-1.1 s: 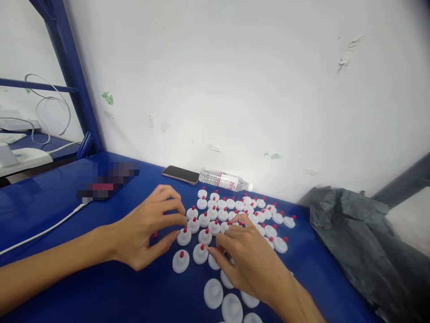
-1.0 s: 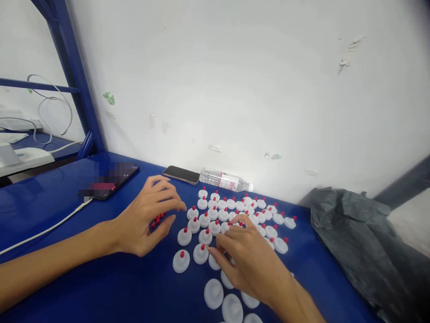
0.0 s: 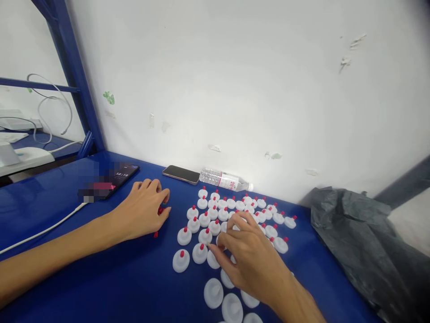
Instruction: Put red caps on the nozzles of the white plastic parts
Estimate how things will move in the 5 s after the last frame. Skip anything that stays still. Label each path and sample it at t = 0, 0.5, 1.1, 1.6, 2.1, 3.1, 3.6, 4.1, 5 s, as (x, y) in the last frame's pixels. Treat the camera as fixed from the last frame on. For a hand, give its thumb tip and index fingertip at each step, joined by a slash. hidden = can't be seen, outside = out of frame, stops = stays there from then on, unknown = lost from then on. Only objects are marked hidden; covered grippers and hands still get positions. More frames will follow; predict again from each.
white plastic nozzle part: (213, 259) (212, 255) (212, 226) (220, 236) (210, 254) (201, 245) (200, 246) (200, 242) (217, 246)
small red cap: hidden hidden (180, 208) (192, 219) (191, 226) (190, 241) hidden hidden (219, 236)
left hand: (169, 209)/(164, 205) (172, 211)/(169, 210) (185, 214)/(186, 214) (188, 228)/(195, 223) (188, 256)/(206, 256) (189, 247)/(195, 249) unknown
right hand: (215, 244)/(221, 255) (215, 243)/(220, 252) (219, 233)/(212, 222) (209, 240)/(213, 227) (191, 263)/(205, 243) (197, 255)/(200, 252) (199, 259)/(197, 255) (206, 253)/(189, 248) (220, 238)/(219, 238)

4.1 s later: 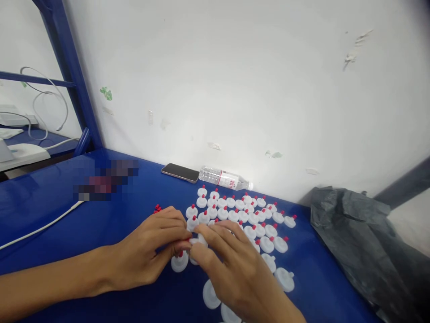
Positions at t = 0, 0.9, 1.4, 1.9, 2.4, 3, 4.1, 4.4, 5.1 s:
white plastic nozzle part: (200, 242) (218, 245) (213, 254) stops
white plastic nozzle part: hidden (238, 259) (238, 259) (238, 259) (238, 238) (231, 227) (216, 244) (212, 245) (209, 245)
small red cap: hidden (219, 235) (216, 245) stops
small red cap: hidden hidden hidden hidden (172, 196) (186, 204) hidden hidden hidden
right hand: (206, 253)/(189, 248) (220, 238)/(220, 238) (218, 241)/(221, 244) (240, 246)/(241, 243) (244, 235)/(246, 238) (221, 231)/(228, 227) (198, 253)/(211, 245) (196, 258)/(210, 248) (198, 260)/(198, 239)

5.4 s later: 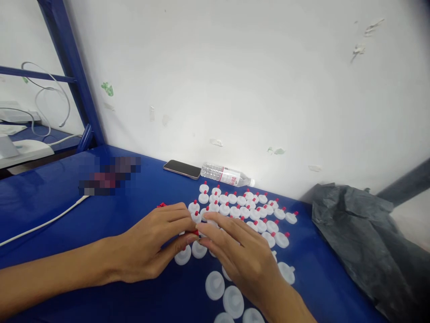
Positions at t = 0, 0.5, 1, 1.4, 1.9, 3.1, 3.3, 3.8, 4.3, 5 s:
white plastic nozzle part: (208, 231) (248, 209) (242, 237) (240, 253) stops
white plastic nozzle part: (270, 259) (270, 259) (270, 259) (270, 259) (271, 258) (212, 236) (210, 236) (208, 232) (207, 233) (219, 220)
small red cap: (197, 232) (237, 204) (242, 229) (244, 247) stops
small red cap: hidden hidden hidden hidden hidden (200, 235) (198, 232) (194, 223) (192, 229) (209, 216)
left hand: (191, 237)/(197, 246) (170, 238)/(145, 240) (162, 250)/(138, 246) (151, 250)/(140, 252) (164, 237)/(155, 246) (190, 241)/(206, 235) (190, 244)/(205, 240) (193, 230)/(201, 220) (189, 233)/(198, 226) (189, 219)/(198, 213)
right hand: (208, 242)/(199, 228) (243, 211)/(241, 203) (243, 233)/(245, 234) (245, 252)/(244, 252) (276, 282)/(261, 262) (200, 250)/(210, 238) (198, 253)/(206, 242) (208, 243)/(209, 241) (208, 243)/(205, 241) (223, 227)/(212, 212)

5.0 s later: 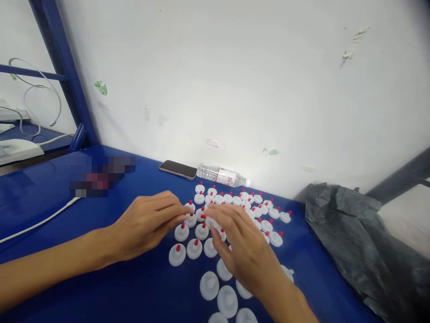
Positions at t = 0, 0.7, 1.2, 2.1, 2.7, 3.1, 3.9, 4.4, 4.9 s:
white plastic nozzle part: (213, 221) (264, 215) (264, 266) (256, 265) (256, 265) hidden hidden hidden hidden
white plastic nozzle part: (252, 262) (252, 262) (252, 262) (267, 241) (228, 225) (209, 235) (203, 233) (196, 240) (196, 246)
small red cap: (204, 216) (256, 208) (263, 259) (261, 258) hidden hidden hidden hidden hidden
small red cap: hidden hidden hidden hidden (191, 215) (190, 219) (188, 227) (185, 236) hidden
left hand: (183, 220)/(193, 214) (166, 211)/(165, 209) (164, 210)/(164, 210) (174, 210)/(185, 204) (187, 222)/(194, 213) (188, 249)/(204, 241) (188, 237)/(195, 228) (189, 238)/(188, 247) unknown
right hand: (218, 228)/(206, 213) (261, 215)/(255, 207) (264, 273)/(262, 266) (267, 238)/(269, 240) (220, 228)/(222, 218) (202, 240)/(202, 234) (201, 243)/(198, 230) (202, 247)/(194, 243) (205, 258)/(195, 263)

